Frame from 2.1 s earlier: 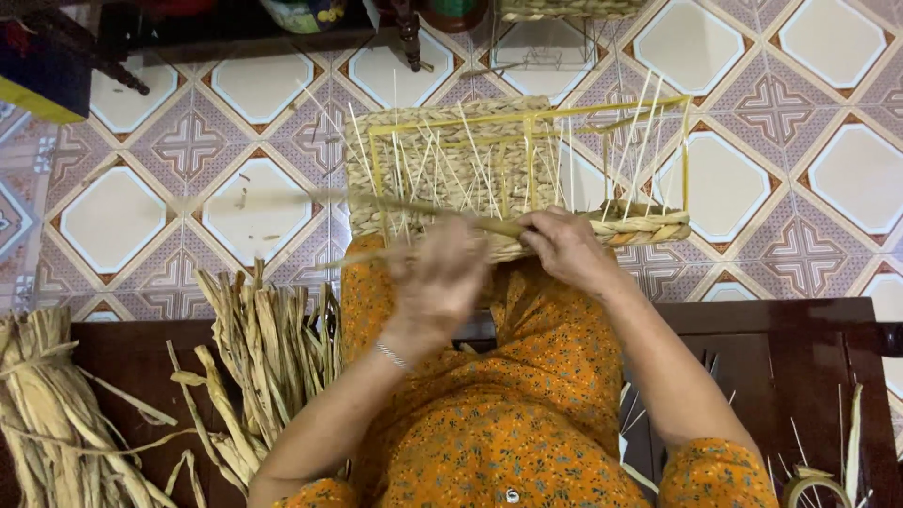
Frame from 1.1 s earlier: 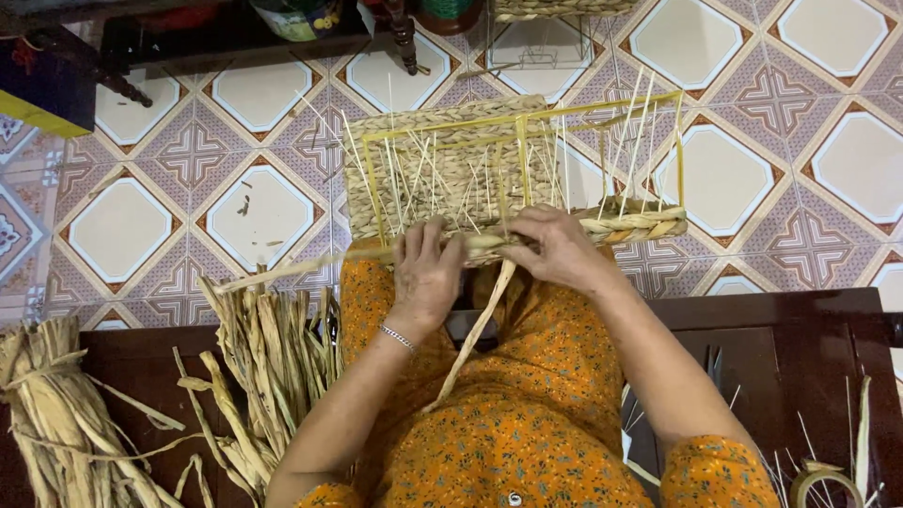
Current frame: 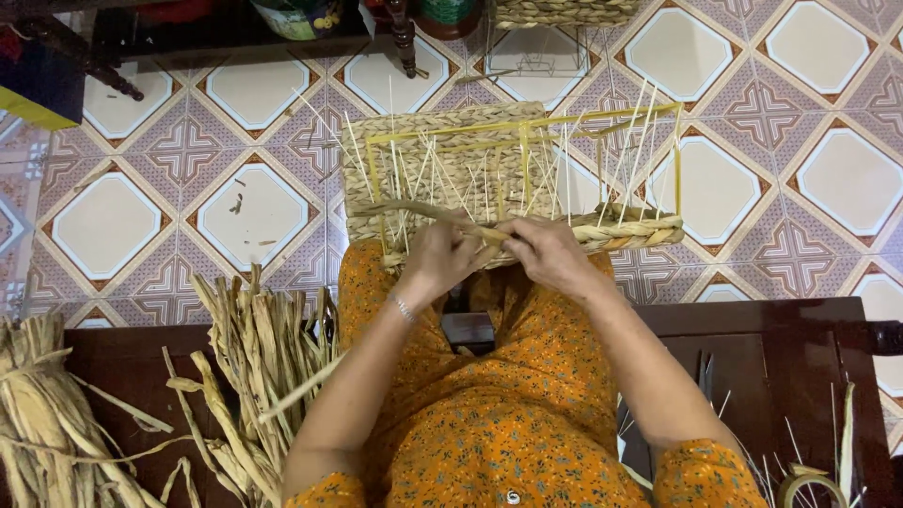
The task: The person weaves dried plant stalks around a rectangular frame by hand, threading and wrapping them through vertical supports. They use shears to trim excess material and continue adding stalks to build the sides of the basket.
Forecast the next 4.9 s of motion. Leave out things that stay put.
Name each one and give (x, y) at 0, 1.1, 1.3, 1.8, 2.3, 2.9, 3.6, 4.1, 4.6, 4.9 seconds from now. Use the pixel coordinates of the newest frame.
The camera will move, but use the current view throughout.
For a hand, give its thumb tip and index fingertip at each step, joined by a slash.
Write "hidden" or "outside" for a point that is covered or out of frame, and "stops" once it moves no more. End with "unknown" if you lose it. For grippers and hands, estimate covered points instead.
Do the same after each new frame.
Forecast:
dried plant stalk: (310, 384) (449, 388) (452, 382) (352, 200) (375, 178) (337, 266) (344, 297) (339, 320) (409, 374) (412, 349)
dried plant stalk: (423, 212) (390, 297) (391, 309) hidden hidden (442, 306) (422, 290) (403, 280) (382, 270) (434, 259)
left hand: (483, 246)/(467, 223) (447, 276)/(452, 277) (468, 306)/(464, 261) (459, 240)/(459, 241) (473, 254)/(475, 264) (435, 254)/(430, 252) (445, 269)/(440, 259) (454, 238)/(455, 239) (460, 259)/(464, 242) (416, 262)/(409, 259)
right hand: (504, 247)/(497, 240) (489, 231)/(499, 238) (489, 228)/(498, 203) (486, 255)/(478, 248) (501, 241)/(494, 243) (477, 243)/(485, 250) (474, 224)/(471, 227) (477, 244)/(473, 241) (472, 252)/(463, 246) (462, 243)/(474, 250)

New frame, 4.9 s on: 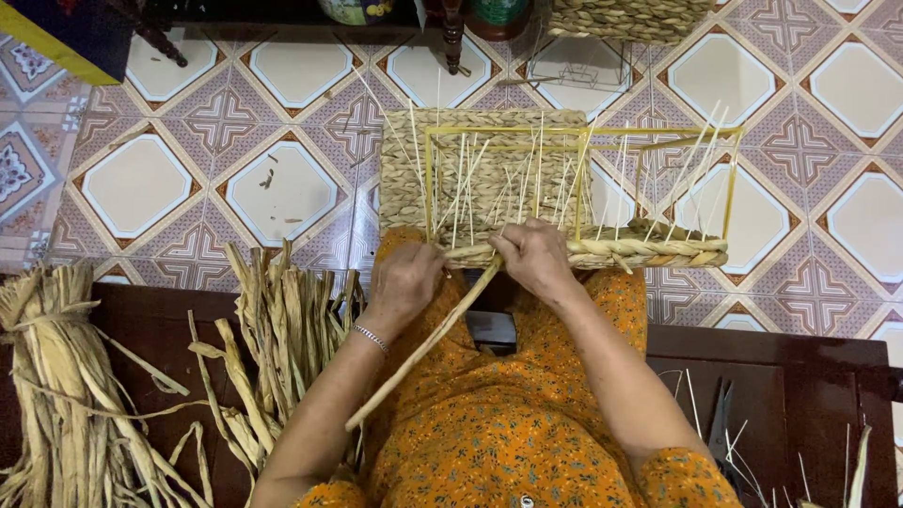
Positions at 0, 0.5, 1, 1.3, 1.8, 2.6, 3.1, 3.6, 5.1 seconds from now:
rectangular basket frame with partly woven sides: (578, 195) (581, 190) (577, 194) (581, 189) (582, 192) (579, 187) (572, 184) (554, 204) (592, 185)
dried plant stalk: (426, 343) (412, 337) (435, 203) (392, 192) (364, 266) (344, 300) (391, 297) (434, 293) (479, 261)
dried plant stalk: (459, 255) (471, 248) (481, 282) (487, 302) (449, 279) (465, 222) (442, 229) (457, 248) hidden
left hand: (440, 256)/(433, 252) (473, 280)/(463, 260) (468, 236)/(465, 245) (484, 262)/(484, 262) (440, 251)/(442, 245) (457, 238)/(460, 222) (470, 257)/(468, 249) (436, 252)/(431, 262) (476, 246)/(473, 243)
right hand: (489, 243)/(500, 252) (486, 228)/(480, 225) (499, 244)/(492, 243) (491, 232)/(491, 235) (484, 234)/(492, 248) (480, 241)/(477, 236) (475, 236)/(470, 229) (481, 233)/(489, 234) (490, 244)/(495, 244)

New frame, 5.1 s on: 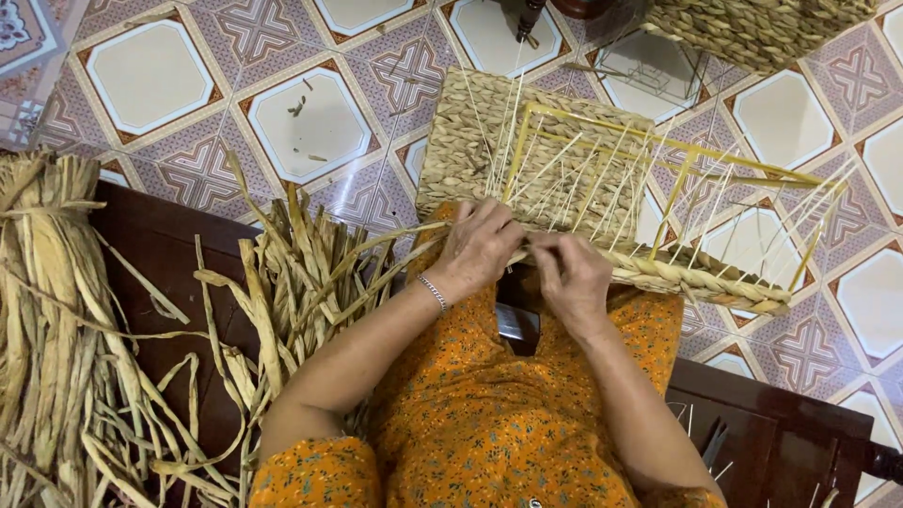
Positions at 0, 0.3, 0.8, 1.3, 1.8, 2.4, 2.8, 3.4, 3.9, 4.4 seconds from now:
rectangular basket frame with partly woven sides: (656, 212) (656, 208) (642, 200) (646, 208) (645, 210) (650, 207) (648, 210) (636, 182) (670, 190) (612, 216)
dried plant stalk: (516, 257) (509, 252) (478, 239) (476, 249) (472, 255) hidden hidden hidden (774, 356) (666, 344)
long thin dried plant stalk: (384, 238) (374, 251) (347, 268) (370, 270) (369, 279) (378, 261) (356, 270) (469, 105) (514, 87) (523, 222)
left hand: (516, 242)/(515, 237) (500, 257)/(499, 235) (448, 194)/(454, 181) (493, 206)/(506, 181) (453, 210)/(460, 220) (477, 251)/(482, 272) (482, 217)/(476, 214) (446, 249)/(444, 229) (544, 258)/(514, 192) (507, 288)/(491, 290)
right hand: (533, 243)/(538, 245) (531, 213)/(542, 208) (506, 233)/(503, 220) (501, 220)/(498, 221) (489, 215)/(501, 207) (493, 211)/(499, 205) (491, 225)/(506, 200) (620, 179)/(621, 158) (797, 292)/(815, 261) (701, 300)/(711, 279)

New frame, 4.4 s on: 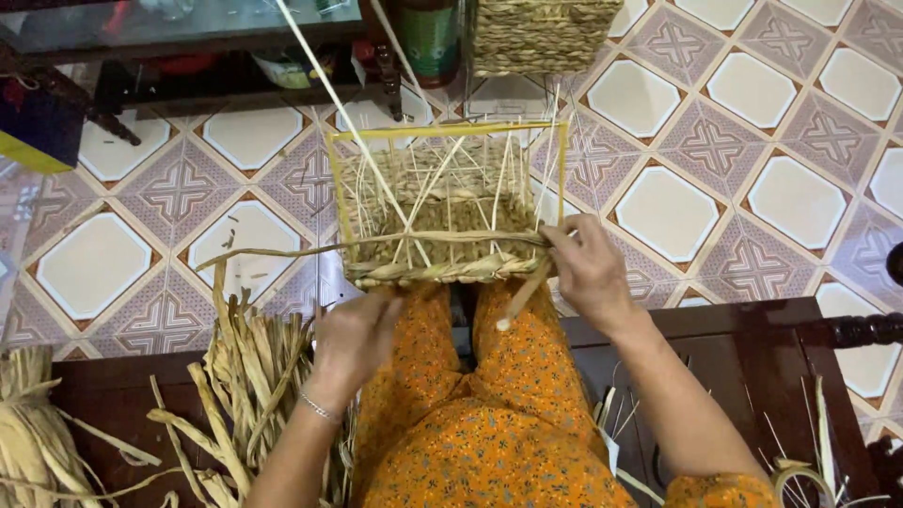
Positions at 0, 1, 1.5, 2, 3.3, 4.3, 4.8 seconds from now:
rectangular basket frame with partly woven sides: (449, 209) (444, 206) (440, 210) (442, 204) (492, 214) (461, 205) (456, 214)
black-handled shears: (660, 463) (660, 463) (660, 463) (660, 463) (660, 463) (660, 463) (683, 423)
dried plant stalk: (525, 294) (518, 303) (516, 328) (515, 318) (522, 329) stops
long thin dried plant stalk: (370, 243) (383, 294) (332, 300) (339, 327) (420, 319) stops
thin white support stick offcut: hidden hidden hidden hidden (522, 96) (507, 64) (507, 48)
left hand: (396, 302)/(387, 310) (479, 249)/(499, 262) (448, 278)/(442, 253) (411, 320)/(415, 315) (520, 122)/(516, 123) (511, 105)/(504, 111) (510, 106)/(502, 107)
right hand: (552, 246)/(547, 226) (539, 253)/(533, 251) (526, 265)/(517, 253) (536, 246)/(533, 245) (691, 336)/(686, 333) (665, 467)/(694, 445) (674, 473)/(694, 453)

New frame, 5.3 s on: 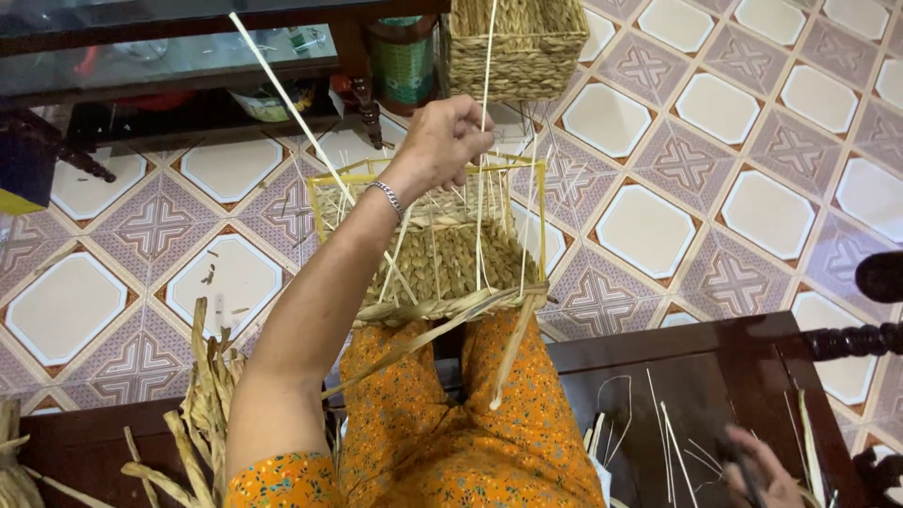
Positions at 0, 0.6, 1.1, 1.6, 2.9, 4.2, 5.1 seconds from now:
black-handled shears: (742, 468) (605, 212) (553, 196) (609, 210) (493, 254) (473, 243) (572, 203)
thin white support stick offcut: (490, 63) (504, 54) (512, 56) (341, 20) (393, 67) (372, 66) (537, 234)
thin white support stick offcut: (278, 87) (278, 87) (278, 87) (278, 87) (405, 78) (387, 92) (512, 306)
left hand: (490, 135)/(485, 134) (501, 126)/(493, 127) (506, 122)/(496, 124) (360, 72)/(375, 50) (413, 124)/(403, 133) (406, 127)/(404, 138) (529, 269)/(529, 275)
right hand: (725, 461)/(732, 435) (613, 263)/(619, 209) (551, 243)/(563, 181) (592, 222)/(606, 180) (512, 292)/(529, 240) (498, 263)/(528, 244) (543, 248)/(583, 185)

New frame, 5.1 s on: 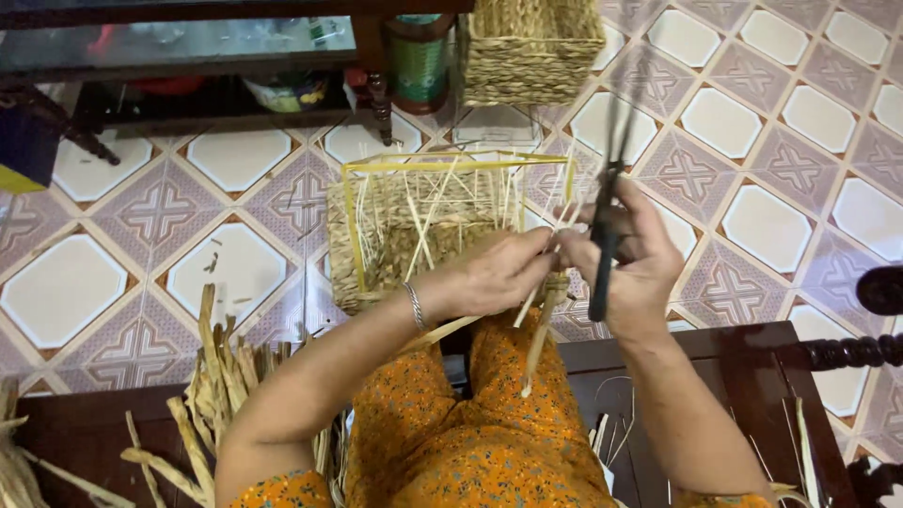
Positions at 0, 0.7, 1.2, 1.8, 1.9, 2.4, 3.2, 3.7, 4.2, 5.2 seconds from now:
black-handled shears: (610, 190) (716, 324) (701, 457) (699, 427) (699, 417) hidden hidden hidden hidden hidden
dried plant stalk: (539, 341) (539, 341) (539, 341) (539, 341) (539, 341) (522, 333) (492, 347) (486, 366) (494, 390) (494, 390)
long thin dried plant stalk: (440, 333) (328, 379) (396, 320) (352, 340) (345, 346) (404, 335) (379, 332) (397, 342) (394, 356) (394, 356)
long thick dried plant stalk: hidden (219, 352) (219, 352) (219, 352) (219, 352) (198, 348) (225, 328) (390, 312) (458, 286) hidden
left hand: (550, 260)/(548, 266) (496, 305)/(500, 287) (497, 307)/(504, 281) (477, 303)/(473, 294) (458, 302)/(454, 296) (249, 335)/(246, 343) (253, 335)/(255, 312) (407, 298)/(402, 287) (361, 300)/(352, 299) unknown
right hand: (569, 238)/(610, 180) (712, 353)/(734, 325) (694, 486)/(721, 456) (628, 333)/(628, 316) (587, 302)/(594, 274) (547, 255)/(549, 254) (535, 265)/(535, 260) (531, 285)/(525, 270) (631, 250)/(624, 250) (430, 322)/(439, 233)

